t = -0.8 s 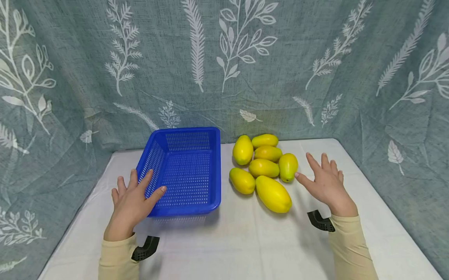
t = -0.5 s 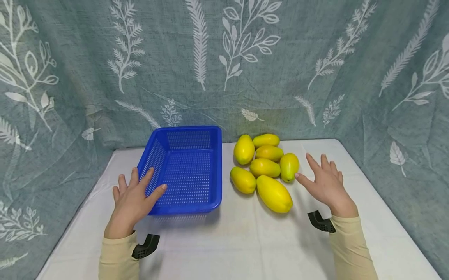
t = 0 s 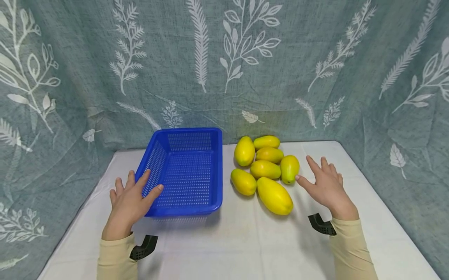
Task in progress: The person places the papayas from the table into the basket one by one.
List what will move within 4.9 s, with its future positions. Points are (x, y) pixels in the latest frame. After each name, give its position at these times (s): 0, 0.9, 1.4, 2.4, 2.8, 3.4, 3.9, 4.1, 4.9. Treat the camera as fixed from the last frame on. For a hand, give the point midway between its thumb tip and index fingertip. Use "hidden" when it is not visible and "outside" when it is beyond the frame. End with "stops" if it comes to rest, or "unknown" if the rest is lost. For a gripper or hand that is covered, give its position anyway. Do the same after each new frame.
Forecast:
large yellow papaya: (275, 196) (275, 196) (275, 196) (275, 193) (276, 193) (239, 145) (176, 147) (175, 155) (171, 160)
left hand: (150, 176) (139, 188) (139, 190) stops
right hand: (290, 166) (289, 166) (285, 168) (269, 186) (269, 186) (236, 142) (173, 142) (169, 150) (167, 158)

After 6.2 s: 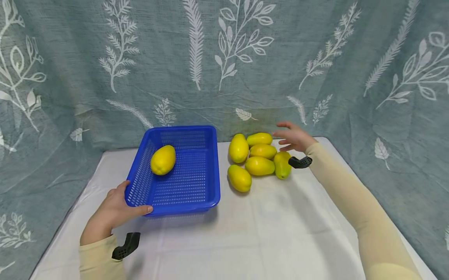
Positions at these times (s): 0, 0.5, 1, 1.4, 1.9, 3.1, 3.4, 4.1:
yellow-green papaya: (283, 165) (283, 165) (282, 164) (282, 164) (262, 129) (183, 151) (183, 157) (183, 162)
right hand: (263, 130) (277, 147) (274, 153) (274, 151) (255, 119) (177, 139) (176, 147) (176, 152)

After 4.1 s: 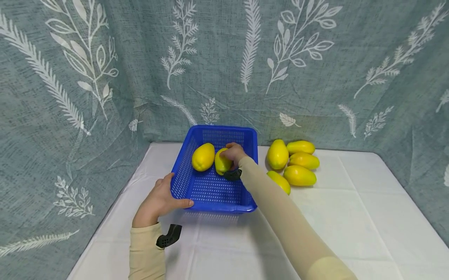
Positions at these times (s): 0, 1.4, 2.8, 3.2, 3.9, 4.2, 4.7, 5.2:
yellow papaya: (300, 176) (300, 176) (300, 173) (302, 163) (260, 142) (226, 156) (204, 176) (200, 184)
right hand: (215, 151) (288, 159) (287, 164) (288, 153) (254, 130) (221, 142) (198, 162) (194, 170)

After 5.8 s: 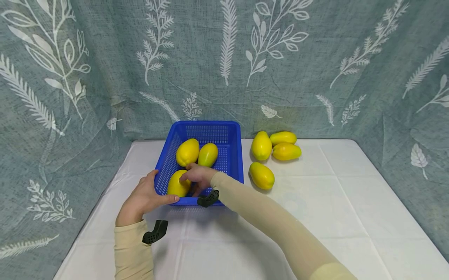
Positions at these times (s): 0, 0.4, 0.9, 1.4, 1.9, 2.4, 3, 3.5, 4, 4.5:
yellow papaya: (262, 176) (262, 176) (262, 176) (262, 176) (262, 177) (262, 176) (263, 147) (222, 140) (221, 150) (223, 149)
right hand: (176, 173) (186, 161) (254, 133) (268, 148) (250, 164) (248, 165) (249, 137) (211, 129) (206, 140) (208, 143)

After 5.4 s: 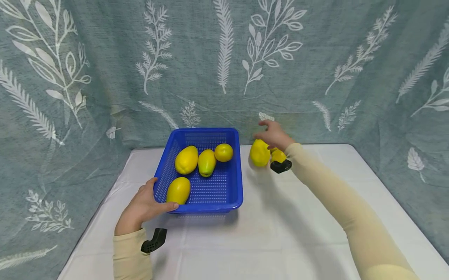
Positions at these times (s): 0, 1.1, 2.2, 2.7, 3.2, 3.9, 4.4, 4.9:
golden yellow papaya: (280, 156) (280, 156) (282, 154) (282, 154) (284, 153) (285, 137) (239, 135) (201, 170)
right hand: (247, 130) (288, 150) (281, 149) (282, 148) (281, 146) (281, 130) (236, 126) (193, 157)

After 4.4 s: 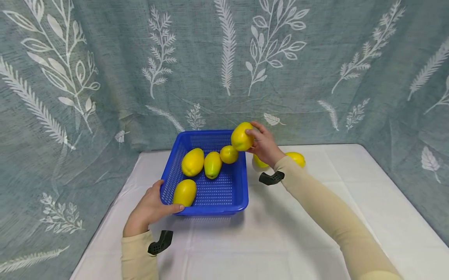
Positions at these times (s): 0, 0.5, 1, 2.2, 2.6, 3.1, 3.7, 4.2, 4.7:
golden yellow papaya: (243, 137) (207, 172) (204, 188) (208, 193) stops
right hand: (240, 127) (198, 159) (193, 176) (213, 153) (271, 124) (283, 136) (277, 148) (274, 153) (274, 153)

